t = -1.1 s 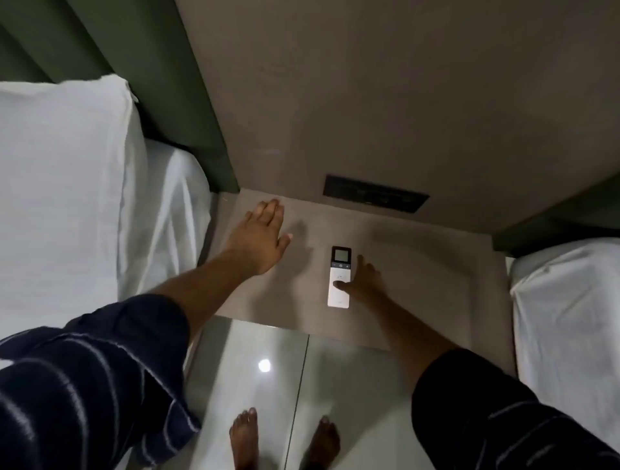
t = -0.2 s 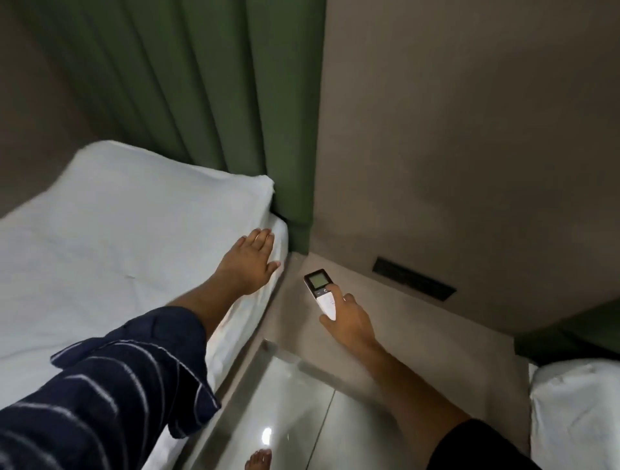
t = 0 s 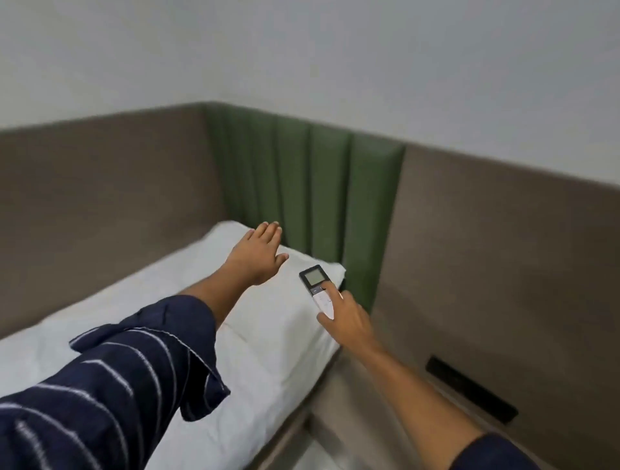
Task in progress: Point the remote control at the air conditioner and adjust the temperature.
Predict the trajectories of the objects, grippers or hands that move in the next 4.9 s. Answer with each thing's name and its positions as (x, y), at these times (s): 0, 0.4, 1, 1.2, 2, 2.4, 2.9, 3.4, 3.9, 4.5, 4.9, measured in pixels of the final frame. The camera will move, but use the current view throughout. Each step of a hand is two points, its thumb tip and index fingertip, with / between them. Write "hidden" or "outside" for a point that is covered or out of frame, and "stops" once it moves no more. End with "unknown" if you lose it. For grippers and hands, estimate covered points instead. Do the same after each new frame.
white and black AC remote control: (321, 292) outside hidden hidden hidden hidden hidden hidden hidden hidden hidden
left hand: (284, 251)/(276, 224) outside unknown
right hand: (318, 313)/(321, 285) outside unknown

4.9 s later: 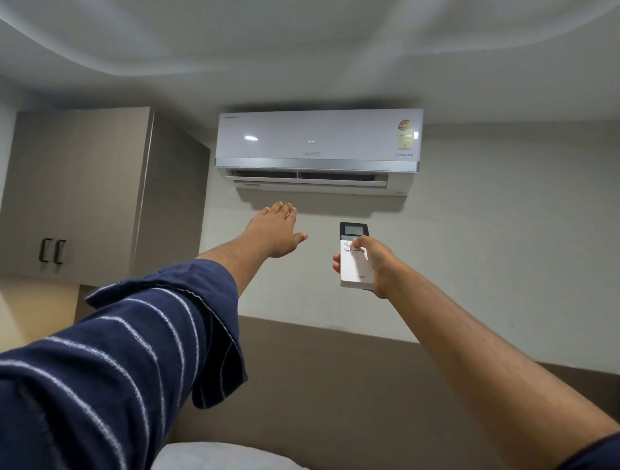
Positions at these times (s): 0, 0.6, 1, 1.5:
white and black AC remote control: (356, 256) (350, 252) (350, 250) (358, 272)
left hand: (302, 232)/(291, 204) (295, 231)/(285, 202) (292, 231)/(281, 202) (303, 258)/(292, 231)
right hand: (352, 251)/(345, 253) (346, 248)/(337, 249) (346, 246)/(337, 248) (353, 270)/(347, 271)

